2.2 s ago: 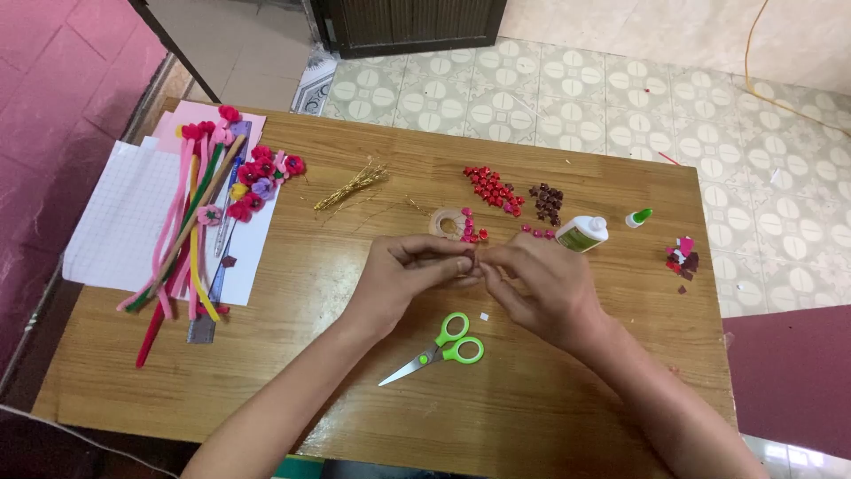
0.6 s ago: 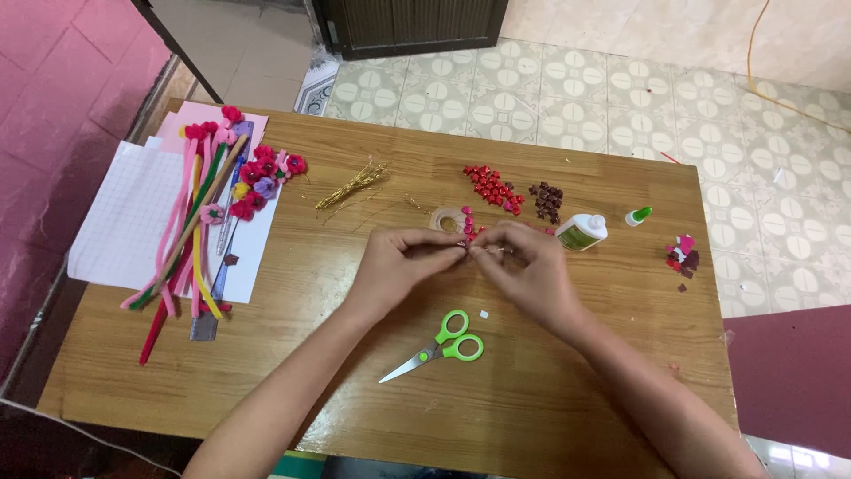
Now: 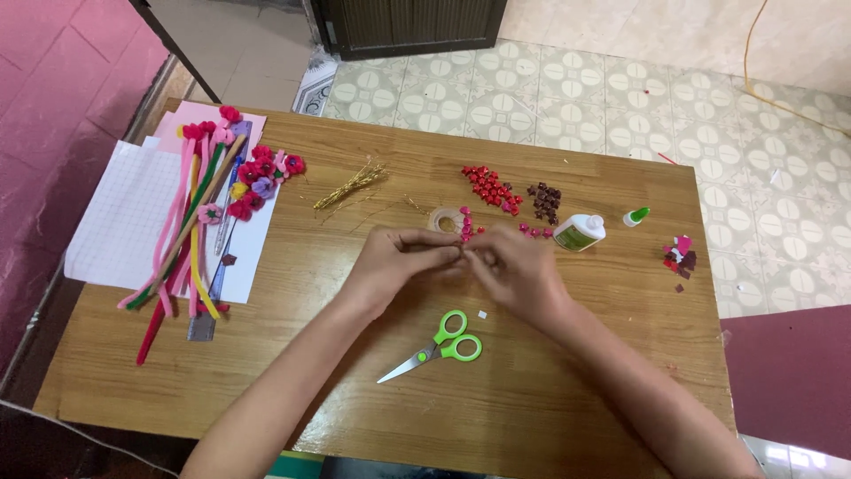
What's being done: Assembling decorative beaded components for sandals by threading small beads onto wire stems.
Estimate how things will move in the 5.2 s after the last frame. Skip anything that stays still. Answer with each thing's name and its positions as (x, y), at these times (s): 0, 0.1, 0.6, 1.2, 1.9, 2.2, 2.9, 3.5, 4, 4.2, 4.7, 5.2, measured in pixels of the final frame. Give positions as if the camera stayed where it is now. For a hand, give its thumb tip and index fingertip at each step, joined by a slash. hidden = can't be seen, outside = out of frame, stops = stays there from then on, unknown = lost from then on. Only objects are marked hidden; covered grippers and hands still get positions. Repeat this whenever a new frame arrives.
dark brown star bead: (460, 246) (458, 245) (464, 240) (463, 240) (460, 236) (445, 228) (461, 239) (464, 242) (465, 246) (466, 247) (467, 243) (461, 249)
short gold wire stem: hidden hidden hidden hidden hidden hidden (674, 179) (613, 217) (619, 211) (630, 206) (582, 226) (514, 255)
left hand: (455, 257)/(457, 239) (455, 255)/(458, 239) (458, 249)/(462, 230) (461, 254)/(463, 229) (460, 245)/(462, 225) (448, 232)/(447, 214) (454, 247)/(463, 232) (457, 252)/(465, 236) (460, 255)/(469, 239) (459, 256)/(469, 240) (460, 251)/(470, 235) (455, 258)/(462, 244)
right hand: (467, 255)/(462, 246) (467, 256)/(460, 248) (471, 246)/(468, 237) (474, 242)/(473, 239) (504, 224)/(502, 226) (581, 190)/(579, 195) (688, 179)/(698, 175) (626, 215)/(625, 210) (642, 202)/(636, 207) (651, 200)/(645, 202) (685, 202)/(682, 203) (584, 255)/(584, 257)

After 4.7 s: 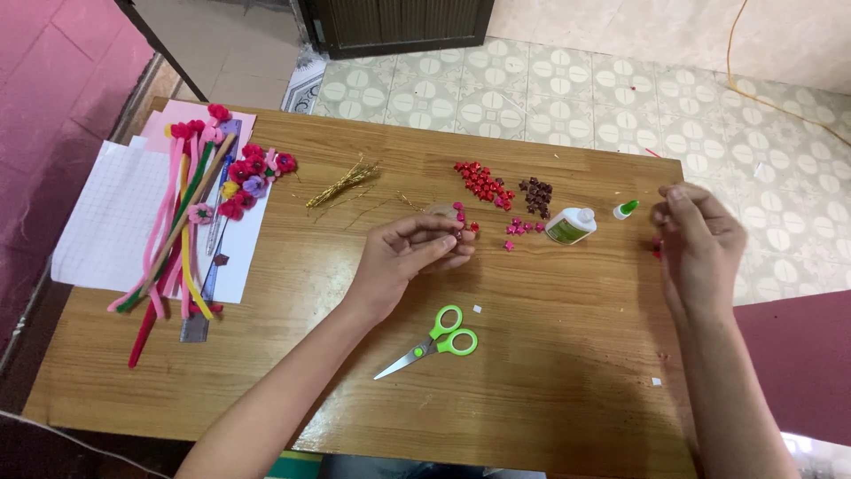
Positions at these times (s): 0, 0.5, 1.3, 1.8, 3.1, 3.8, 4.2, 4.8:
dark brown star bead: (457, 237) (452, 243) (450, 248) (452, 249) (465, 261) (464, 253) (455, 235) (490, 228)
short gold wire stem: (570, 218) (504, 246) (463, 251) (464, 252) (477, 263) (472, 256) (464, 244) hidden
left hand: (451, 245)/(460, 229) (447, 252)/(453, 238) (448, 262)/(452, 246) (448, 261)/(452, 247) (463, 274)/(468, 256) (462, 265)/(465, 246) (447, 239)/(461, 222) (443, 225)/(453, 200)
right hand: (669, 193)/(665, 193) (572, 244)/(571, 246) (518, 258)/(525, 265) (517, 260)/(522, 263) (491, 259)/(489, 263) (479, 259)/(478, 259) (474, 251)/(480, 203) (492, 234)/(490, 223)

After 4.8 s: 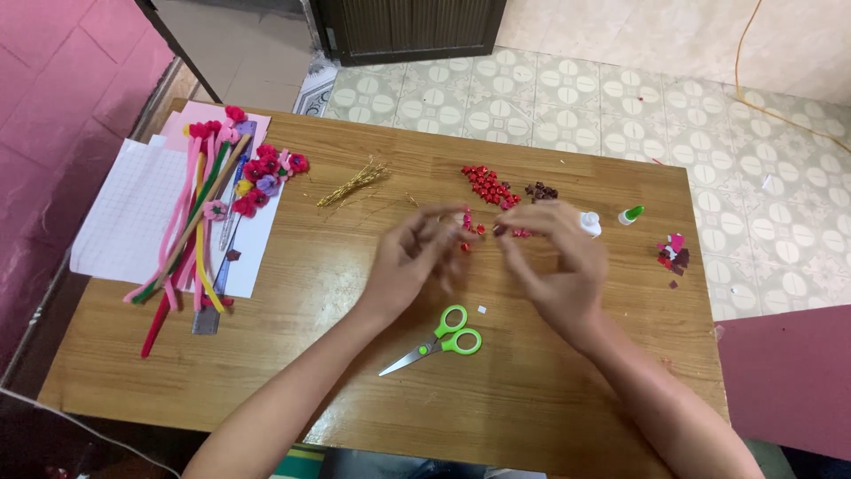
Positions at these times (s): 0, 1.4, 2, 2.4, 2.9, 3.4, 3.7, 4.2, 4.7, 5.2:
dark brown star bead: (499, 230) hidden (454, 203) stops
short gold wire stem: hidden hidden hidden hidden hidden hidden (414, 206) (466, 194) (533, 180) (568, 197)
left hand: (453, 227)/(462, 203) (439, 250)/(443, 194) (443, 252)/(434, 191) (441, 256)/(439, 194) (374, 208)/(368, 204) (354, 218)/(363, 213) (399, 207)/(398, 204) (439, 227)/(456, 234) (461, 220)/(480, 217) (521, 297)/(520, 295)
right hand: (500, 236)/(499, 226) (461, 204)/(458, 201) (474, 184)/(465, 176) (488, 182)/(480, 180) (621, 145)/(632, 155) (590, 162)/(599, 181) (539, 188)/(537, 212) (451, 228)/(444, 208) (550, 178)/(542, 175) (596, 179)/(576, 187)

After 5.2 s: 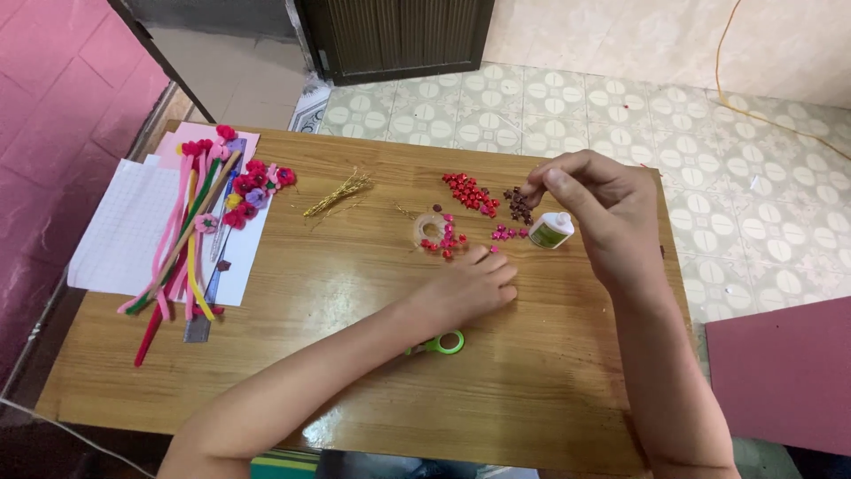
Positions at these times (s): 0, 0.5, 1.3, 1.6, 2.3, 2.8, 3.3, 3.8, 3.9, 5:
dark brown star bead: hidden hidden hidden hidden (524, 159) (429, 222) (434, 233) stops
short gold wire stem: (524, 190) (546, 163) hidden hidden hidden hidden hidden hidden hidden hidden
left hand: (502, 295)/(501, 293) (510, 231)/(513, 223) (511, 177)/(518, 175) (510, 197)/(512, 189) (516, 168)/(523, 154) (418, 226)/(429, 210) (430, 236)/(436, 218) stops
right hand: (547, 172)/(531, 180) (570, 164)/(556, 151) (602, 157)/(592, 121) (660, 128)/(634, 142) (601, 145)/(602, 103) (467, 217)/(456, 206) (448, 231)/(440, 227) stops

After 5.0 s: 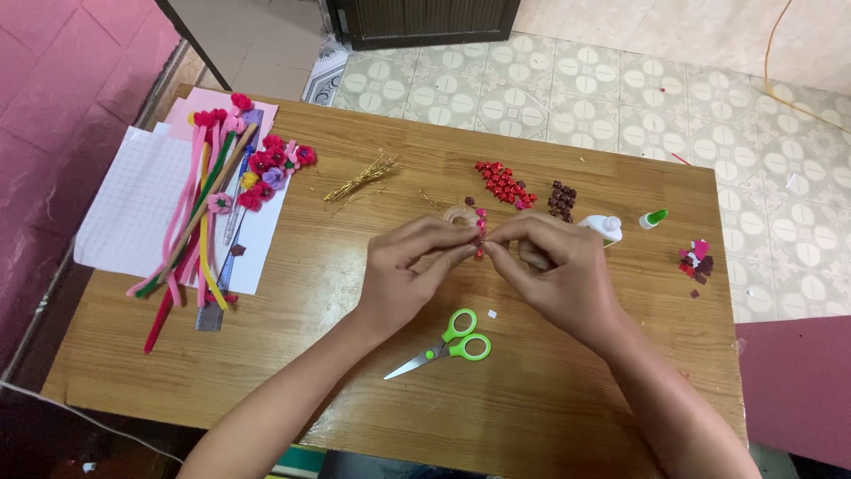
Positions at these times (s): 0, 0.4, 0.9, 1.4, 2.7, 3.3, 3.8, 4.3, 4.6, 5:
dark brown star bead: (477, 241) (474, 237) (471, 232) (467, 228) (465, 234) (463, 224) (455, 212) (455, 222) (449, 213) (457, 217)
short gold wire stem: hidden hidden hidden hidden hidden hidden (493, 197) (568, 188) (620, 181) (701, 172)
left hand: (477, 247)/(483, 231) (466, 242)/(479, 238) (456, 243)/(474, 240) (471, 239)/(471, 219) (462, 241)/(466, 225) (465, 232)/(467, 213) (456, 223)/(456, 204) (455, 230)/(458, 214) (445, 220)/(449, 205) (450, 226)/(462, 206)
right hand: (490, 244)/(488, 243) (485, 240)/(483, 240) (484, 236)/(477, 232) (480, 238)/(470, 233) (474, 245)/(464, 238) (486, 228)/(483, 226) (502, 215)/(499, 199) (525, 203)/(529, 208) (574, 181)/(575, 193) (734, 152)/(747, 170)

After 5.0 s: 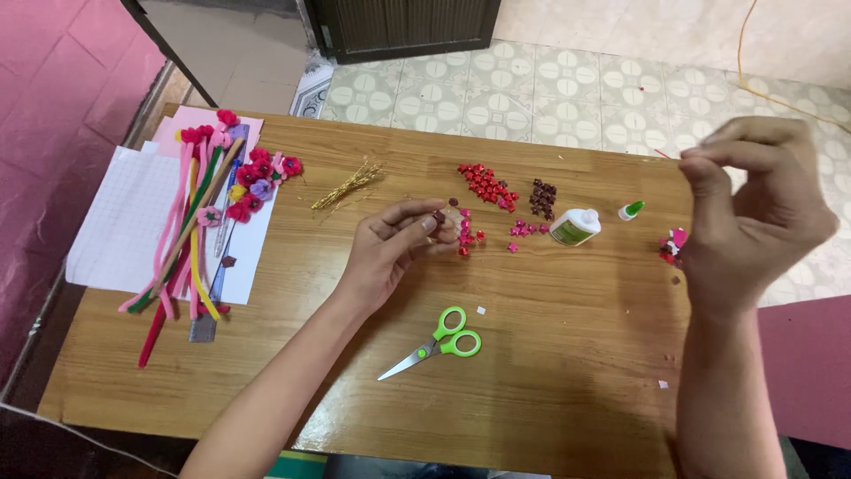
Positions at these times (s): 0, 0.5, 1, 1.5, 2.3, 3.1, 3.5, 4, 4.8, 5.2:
dark brown star bead: (437, 217) (443, 226) (447, 229) (448, 230) (446, 230) (445, 231) (449, 235) stops
short gold wire stem: (658, 160) (640, 200) (600, 217) (620, 207) (633, 207) (514, 213) (480, 235) stops
left hand: (431, 226)/(441, 206) (437, 232)/(448, 218) (440, 236)/(451, 223) (441, 239)/(452, 224) (440, 238)/(450, 224) (440, 240)/(449, 225) (441, 242)/(449, 226) (444, 243)/(452, 225) stops
right hand: (687, 140)/(699, 155) (673, 183)/(664, 194) (611, 205)/(618, 207) (650, 187)/(644, 199) (663, 188)/(656, 201) (617, 189)/(605, 211) (527, 241)/(535, 245) (519, 243)/(528, 246) stops

